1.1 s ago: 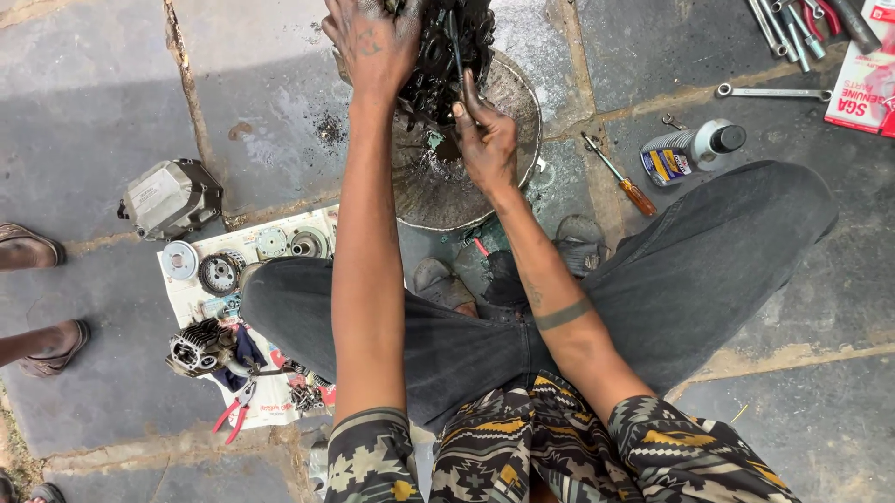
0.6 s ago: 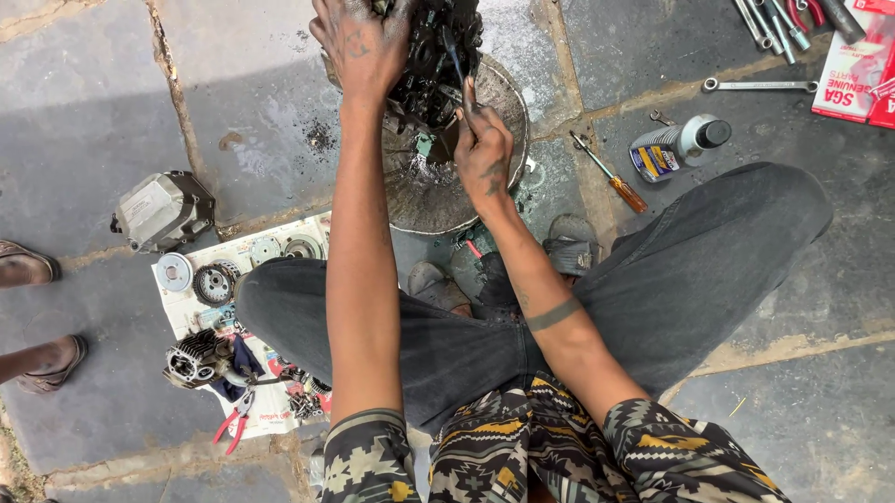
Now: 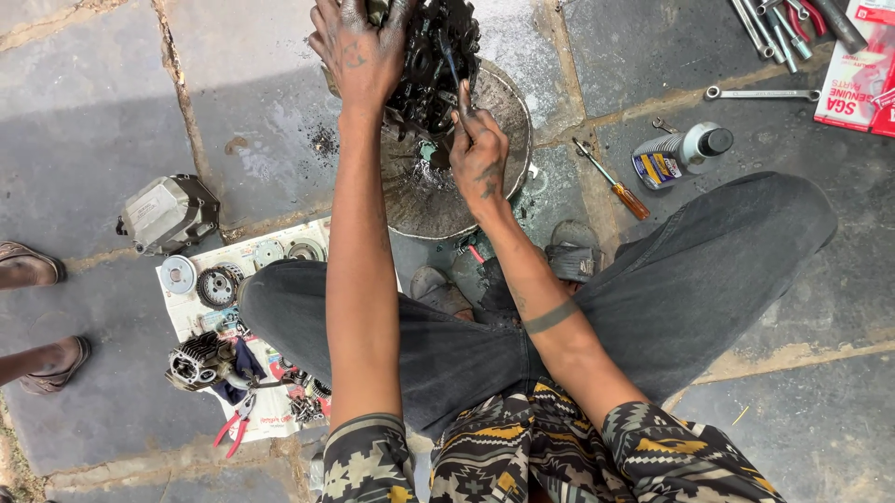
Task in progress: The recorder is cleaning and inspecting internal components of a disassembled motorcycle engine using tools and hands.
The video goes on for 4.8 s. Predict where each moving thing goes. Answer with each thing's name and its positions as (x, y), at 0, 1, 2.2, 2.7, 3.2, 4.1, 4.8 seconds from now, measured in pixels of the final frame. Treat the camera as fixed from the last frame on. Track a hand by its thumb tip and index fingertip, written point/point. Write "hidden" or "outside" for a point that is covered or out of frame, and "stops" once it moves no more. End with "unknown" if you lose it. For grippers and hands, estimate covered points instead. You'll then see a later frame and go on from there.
dark blue toothbrush: (454, 75) (454, 79) (461, 91) (461, 25) (455, 46) (492, 133) (478, 158)
left hand: (403, 3)/outside (414, 10)/outside (412, 3)/outside outside outside (393, 1)/outside outside
right hand: (458, 119)/(454, 109) (453, 121)/(462, 84) (477, 131)/(470, 118) (459, 72)/(457, 68) (469, 98)/(461, 61) (480, 162)/(491, 134) (481, 164)/(482, 152)

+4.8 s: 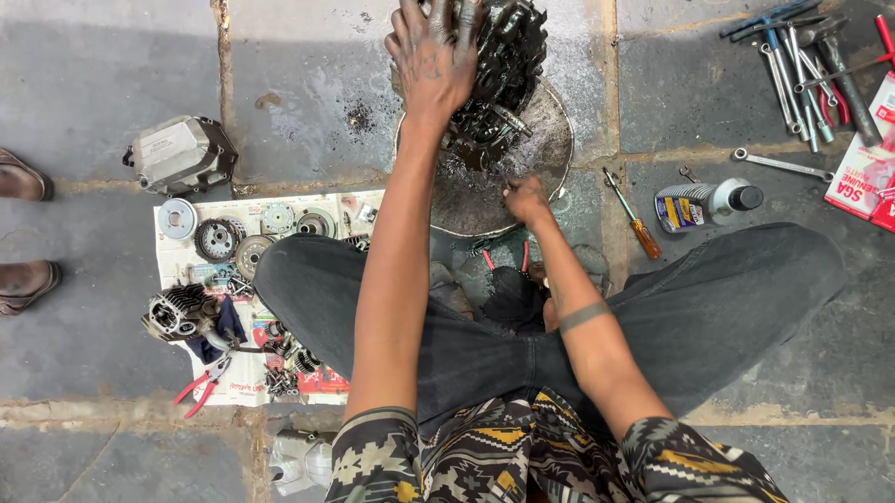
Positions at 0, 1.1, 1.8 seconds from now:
dark blue toothbrush: (508, 182) (527, 90) (512, 76)
left hand: (474, 16)/outside (511, 7)/outside (480, 11)/outside
right hand: (510, 188)/(513, 177) (517, 124)/(537, 89) (512, 115)/(518, 82)

